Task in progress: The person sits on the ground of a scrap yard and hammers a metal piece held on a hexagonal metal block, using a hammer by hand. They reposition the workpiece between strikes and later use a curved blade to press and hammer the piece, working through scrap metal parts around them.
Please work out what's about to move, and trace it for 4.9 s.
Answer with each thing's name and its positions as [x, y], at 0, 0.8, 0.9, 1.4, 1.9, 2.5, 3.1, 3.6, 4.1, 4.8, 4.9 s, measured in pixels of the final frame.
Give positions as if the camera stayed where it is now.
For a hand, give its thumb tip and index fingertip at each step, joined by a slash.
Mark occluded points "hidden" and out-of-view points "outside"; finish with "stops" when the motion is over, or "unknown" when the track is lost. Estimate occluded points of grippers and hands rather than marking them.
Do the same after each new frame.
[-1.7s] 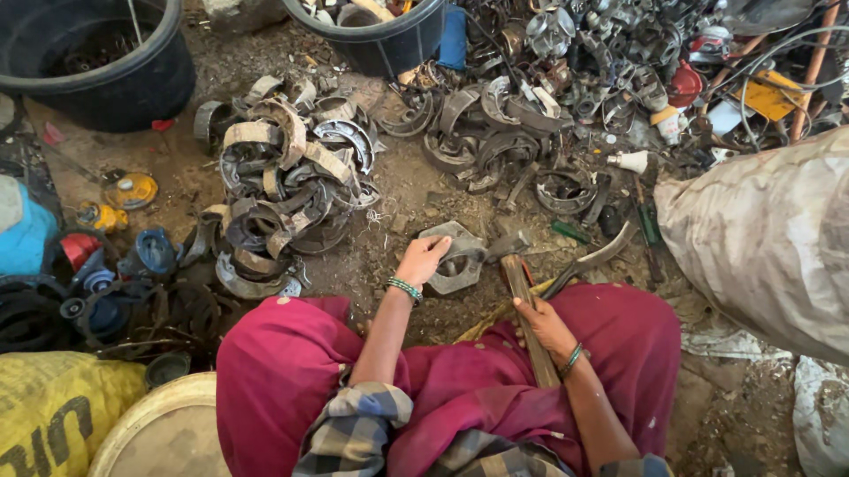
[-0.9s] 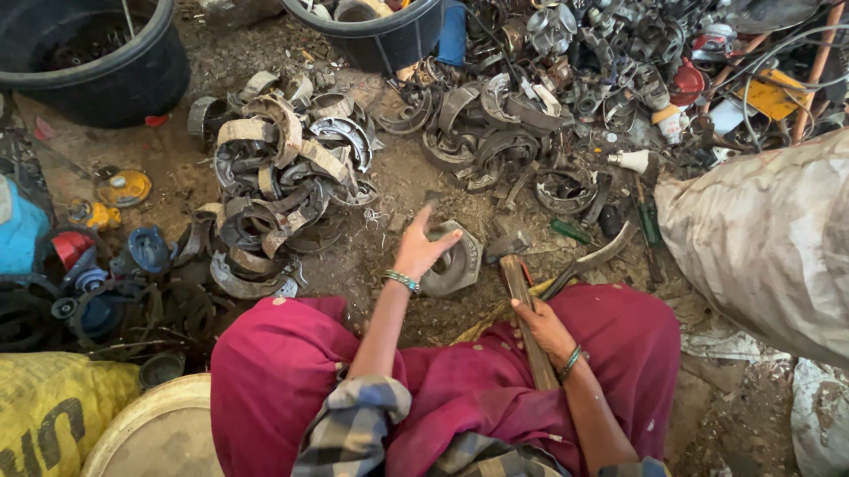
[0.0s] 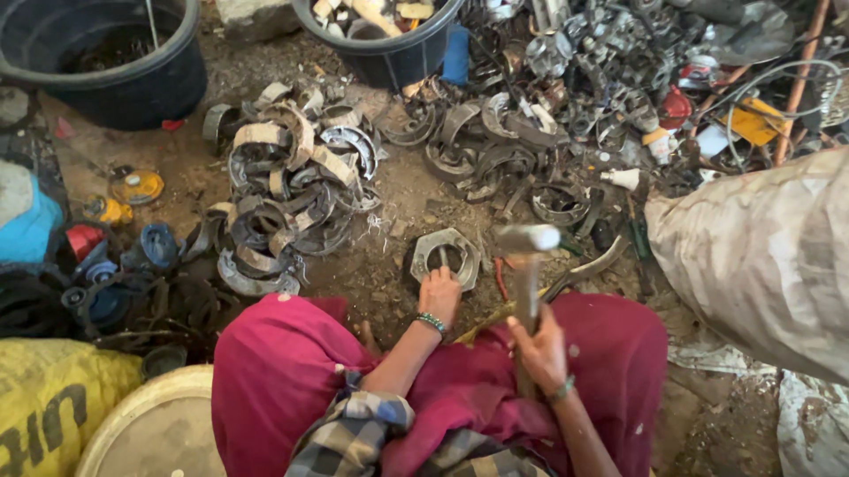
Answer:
wooden-handled hammer: [527, 285] [529, 291] [556, 283] [505, 302] [489, 303] [478, 277] [500, 272] [494, 273] [492, 277] [505, 307] [506, 306]
curved metal brake shoe: [463, 257] [464, 260] [464, 261] [462, 258] [446, 268] hidden hidden hidden hidden [436, 262] [444, 255]
left hand: [452, 290]/[451, 283] [454, 290]/[453, 285] [455, 290]/[455, 285] [452, 285]/[451, 285] [443, 298]/[430, 273] unknown
right hand: [512, 320]/[522, 304] [519, 330]/[526, 312] [536, 324]/[545, 306] [495, 319]/[499, 315] [474, 306]/[478, 295] [452, 299]/[477, 272] [467, 295]/[487, 267] [460, 294]/[478, 270] [461, 301]/[477, 280] [500, 303]/[517, 286] [504, 302]/[515, 285]

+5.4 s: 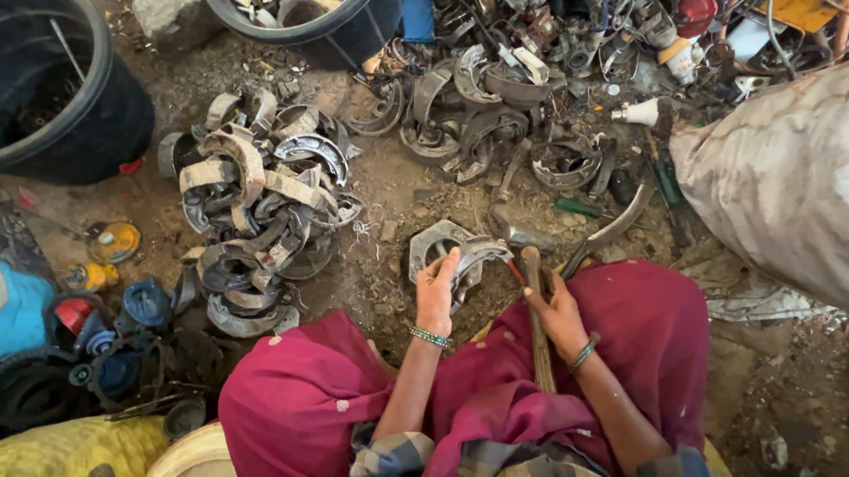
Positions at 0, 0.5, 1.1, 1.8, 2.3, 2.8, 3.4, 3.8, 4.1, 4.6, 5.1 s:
wooden-handled hammer: [535, 294] [533, 293] [540, 286] [568, 277] [541, 298] [553, 269] [637, 266] [547, 292] [644, 254] [557, 286] [520, 285]
left hand: [454, 252]/[465, 265] [468, 273]/[461, 249] [462, 284]/[464, 262] [463, 277]/[462, 272] [459, 270]/[458, 266] [466, 282]/[466, 277] [466, 277]/[467, 277] [461, 274]/[460, 269] [466, 281]/[467, 278] stops
right hand: [527, 290]/[537, 268] [524, 294]/[542, 269] [543, 270]/[520, 274] [545, 313]/[562, 274] [522, 311]/[539, 270] [536, 301]/[544, 280] [575, 303]/[584, 290] [537, 304]/[541, 292] [591, 296]/[597, 282] [547, 307]/[552, 296] [518, 296]/[528, 286]

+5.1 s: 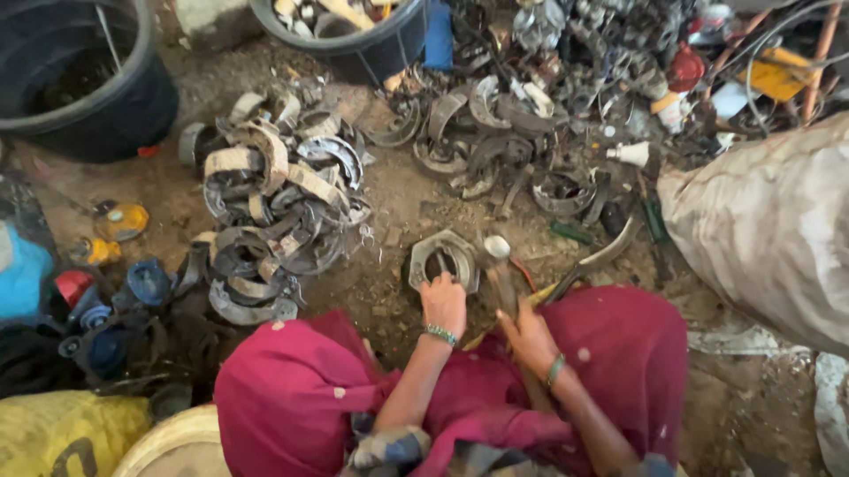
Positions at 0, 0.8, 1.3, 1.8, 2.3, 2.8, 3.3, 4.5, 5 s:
wooden-handled hammer: [509, 302] [522, 309] [521, 310] [521, 311] [521, 311] [521, 310] [574, 295] [519, 313] [590, 289]
curved metal brake shoe: [460, 261] [450, 275] [471, 292] [485, 294] [485, 277] [470, 265] stops
left hand: [458, 294]/[458, 291] [438, 254]/[435, 257] [466, 261]/[446, 241] [484, 334]/[471, 315] [482, 316]/[470, 300] [456, 297]/[455, 286] stops
right hand: [507, 313]/[517, 305] [513, 312]/[513, 313] [513, 312]/[513, 314] [511, 313]/[513, 313] [510, 312]/[512, 313] [510, 314]/[513, 313] [550, 327]/[562, 306] [509, 321]/[517, 310] [551, 320]/[562, 303]

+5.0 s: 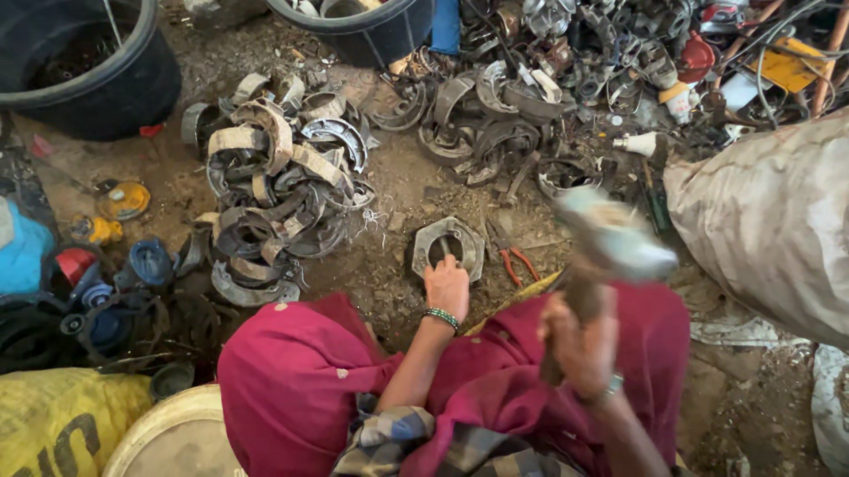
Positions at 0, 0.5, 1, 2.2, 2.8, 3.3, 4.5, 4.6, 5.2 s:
wooden-handled hammer: [593, 276] [572, 279] [516, 292] [632, 273] [529, 295] [533, 282] [638, 193] [618, 181] [625, 191]
curved metal blade: [611, 250] [611, 250] [611, 250] [611, 250] [611, 250] [611, 250] [611, 250] [611, 250] [676, 273]
curved metal brake shoe: [470, 249] [471, 247] [447, 243] [467, 250] [462, 245] [464, 251] [478, 265] stops
left hand: [460, 277]/[459, 276] [460, 278]/[460, 278] [447, 272]/[448, 275] [460, 278]/[460, 277] [460, 278]/[459, 276] [461, 279]/[459, 274] [458, 273]/[458, 266] [457, 273]/[457, 265] [499, 291]/[500, 261]
right hand: [552, 306]/[564, 289] [554, 306]/[558, 296] [506, 303]/[522, 290] [591, 311]/[597, 295] [523, 313]/[524, 305] [522, 309]/[533, 302] [629, 218]/[609, 213] [607, 220]/[600, 214] [559, 249]/[561, 245]

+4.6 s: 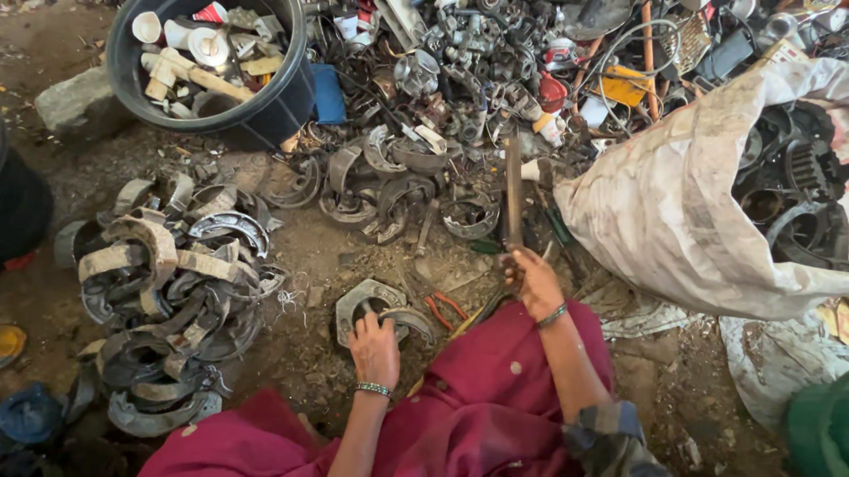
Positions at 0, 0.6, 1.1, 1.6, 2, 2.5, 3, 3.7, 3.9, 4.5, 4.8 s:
curved metal blade: [491, 302] [553, 300] [543, 322] [528, 336] [513, 343] [413, 313] [329, 340] [356, 343] [421, 299] [381, 391] [401, 331]
curved metal brake shoe: [409, 318] [407, 322] [404, 326] [404, 326] [416, 314] [411, 309] [372, 291] [379, 286] [378, 284] [390, 292] [389, 291]
left hand: [390, 333]/[389, 325] [424, 351]/[417, 320] unknown
right hand: [516, 248]/[510, 243] [483, 284]/[484, 279] [480, 280]/[496, 259] [522, 251]/[535, 242] [520, 315]/[520, 316] [460, 351]/[459, 341] [444, 355]/[450, 321] [477, 323]/[480, 301] [462, 327]/[465, 310] [501, 315]/[507, 292] [453, 345]/[458, 337]

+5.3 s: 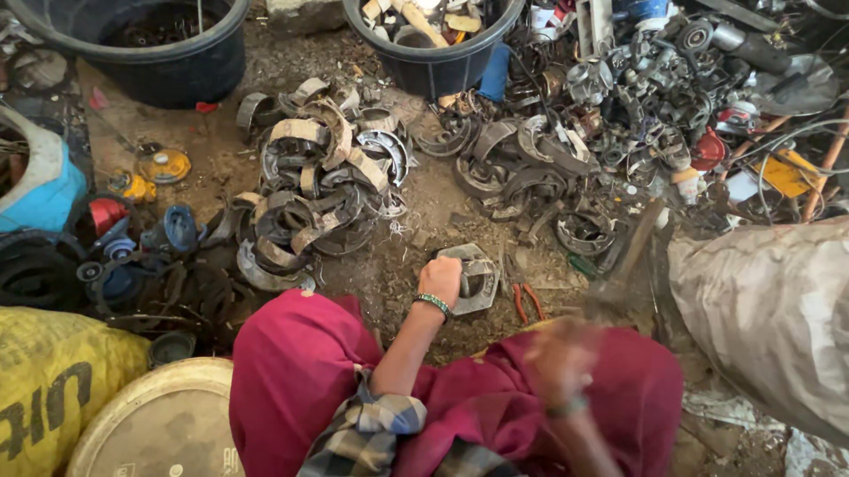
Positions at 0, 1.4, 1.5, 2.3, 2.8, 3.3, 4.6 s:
curved metal blade: [617, 276] [515, 294] [541, 257] [705, 217] [538, 250] [498, 289] [517, 281]
left hand: [452, 269]/[452, 272] [452, 272]/[452, 275] [454, 272]/[453, 275] [452, 287]/[453, 288] [452, 286]/[451, 289] [453, 285]/[453, 289] [458, 267]/[459, 262]
right hand: [527, 324]/[537, 325] [513, 334]/[520, 334] [529, 329]/[533, 329] [609, 309]/[609, 308] [526, 332]/[537, 331] [507, 342]/[520, 337] [551, 318]/[538, 323]

